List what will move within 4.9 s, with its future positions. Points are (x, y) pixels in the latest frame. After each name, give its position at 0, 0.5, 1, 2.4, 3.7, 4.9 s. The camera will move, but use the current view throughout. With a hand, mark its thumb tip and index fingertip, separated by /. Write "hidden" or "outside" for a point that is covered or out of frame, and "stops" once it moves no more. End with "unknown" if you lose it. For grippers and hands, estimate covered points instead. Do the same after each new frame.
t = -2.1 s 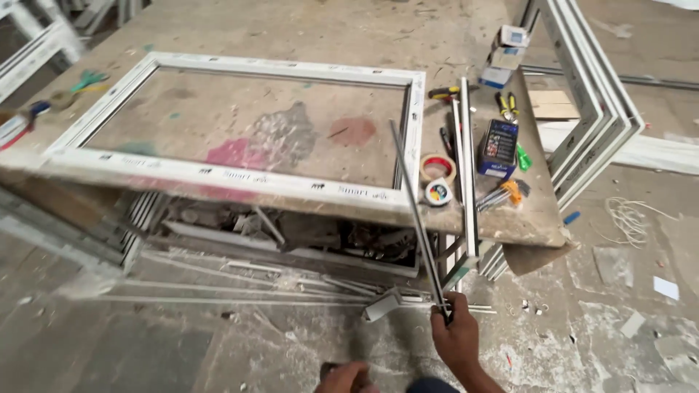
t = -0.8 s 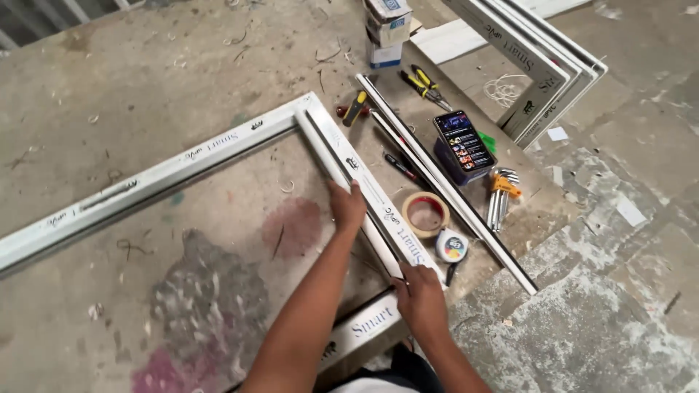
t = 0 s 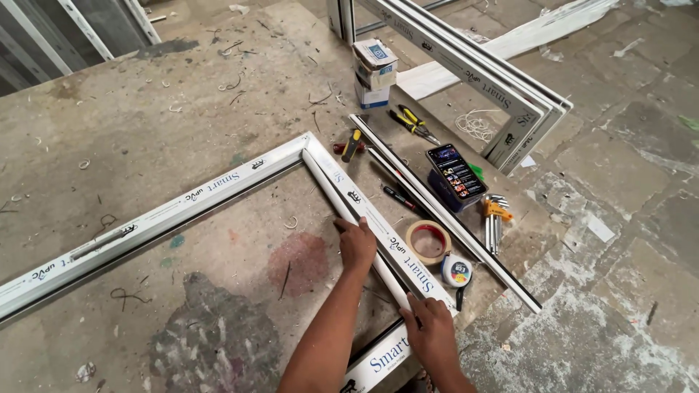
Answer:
short white glazing bead: (358, 229) (347, 220) (340, 215) (340, 201) (328, 193) (344, 221)
left hand: (363, 218)/(332, 220) (364, 211)/(326, 215) (365, 212)/(324, 209) (384, 212)/(373, 200) (308, 132)/(301, 137) (368, 274)/(370, 263)
right hand: (403, 311)/(408, 296) (404, 292)/(432, 274) (400, 283)/(425, 270) (396, 267)/(420, 251) unknown

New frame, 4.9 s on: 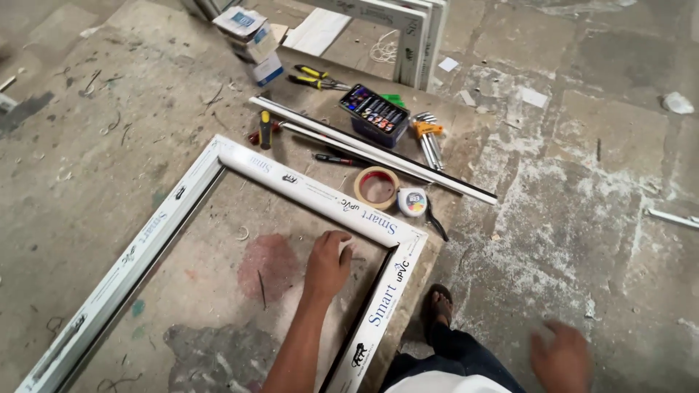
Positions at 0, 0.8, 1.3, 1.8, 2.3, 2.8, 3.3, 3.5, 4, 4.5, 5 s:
short white glazing bead: (355, 152) (474, 218) (632, 305) outside outside outside outside outside outside outside hidden
right hand: (532, 336)/(547, 326) outside (622, 352)/(666, 358) outside outside unknown

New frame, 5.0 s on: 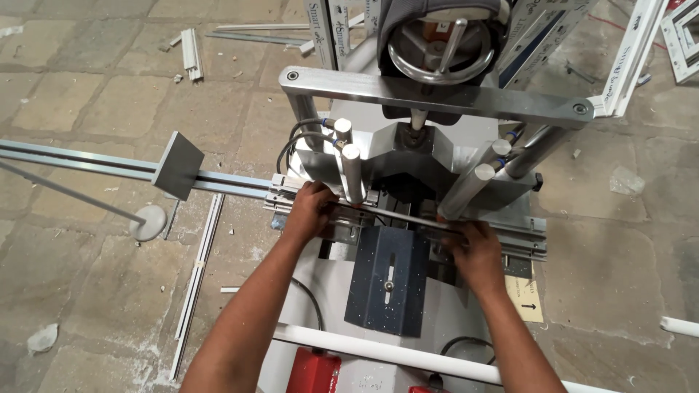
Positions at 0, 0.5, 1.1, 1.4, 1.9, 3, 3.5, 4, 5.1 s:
short white glazing bead: (382, 213) (386, 212) (393, 213) (393, 212) (378, 214) (347, 213) (357, 211) (356, 214) (346, 214)
left hand: (329, 211)/(336, 201) (333, 208)/(337, 201) (338, 207)/(337, 203) (333, 207)/(336, 202) (341, 210)/(337, 204) (277, 205)/(279, 192) (315, 206)/(318, 201) (311, 205)/(314, 202) (308, 212)/(312, 201)
right hand: (451, 237)/(455, 227) (459, 230)/(456, 225) (452, 227)/(455, 225) (430, 224)/(440, 226) (356, 220)/(376, 209) (360, 223)/(384, 203) (385, 215)/(390, 206) (381, 216)/(390, 202) (374, 222)/(382, 208)

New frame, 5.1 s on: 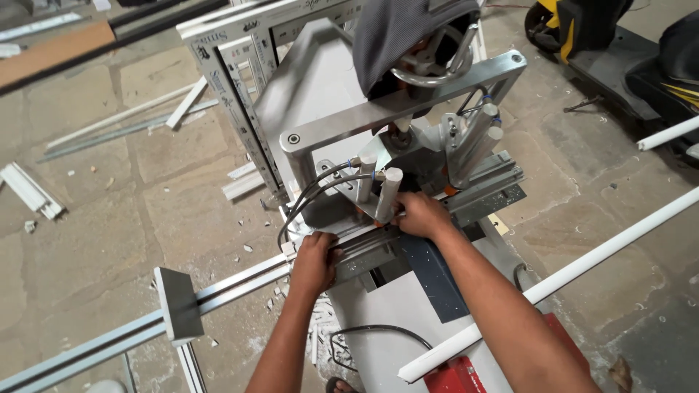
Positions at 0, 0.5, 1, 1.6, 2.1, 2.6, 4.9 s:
short white glazing bead: (368, 231) (372, 228) (365, 232) (363, 237) (351, 245) (298, 265) (298, 265)
left hand: (337, 250)/(334, 238) (335, 251)/(337, 243) (333, 257)/(334, 246) (308, 267)/(292, 258) (291, 276)/(285, 273) (190, 371)/(194, 356) unknown
right hand: (396, 222)/(395, 208) (404, 226)/(405, 208) (398, 221)/(399, 214) (398, 224)/(393, 202) (410, 239)/(408, 221) (411, 341)/(412, 308) unknown

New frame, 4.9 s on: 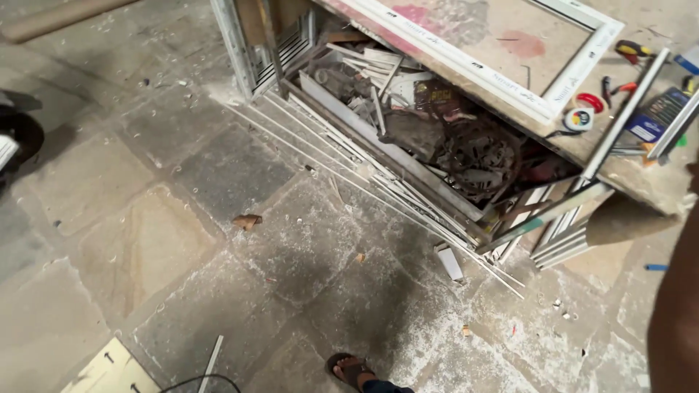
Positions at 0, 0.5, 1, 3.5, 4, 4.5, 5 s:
right hand: (663, 137)/(669, 144) (323, 381)/(316, 364) (265, 339)/(259, 326) outside outside outside outside

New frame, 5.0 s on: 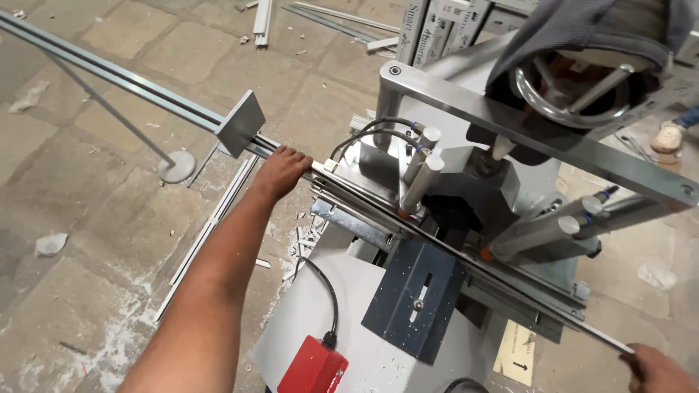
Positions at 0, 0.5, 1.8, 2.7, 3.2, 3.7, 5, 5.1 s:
long white glazing bead: (470, 260) (492, 261) (505, 267) (457, 248) (490, 267) (521, 280) (490, 267) (497, 268)
left hand: (301, 166)/(308, 163) (297, 166)/(307, 156) (358, 189)/(326, 162) (362, 192)/(330, 160) (365, 195)/(340, 156) (359, 195)/(334, 158) (357, 193)/(352, 166) (351, 192)/(346, 167)
right hand: (634, 367)/(627, 349) (627, 347)/(624, 336) (433, 235)/(438, 233) (479, 256)/(485, 246) outside outside outside outside

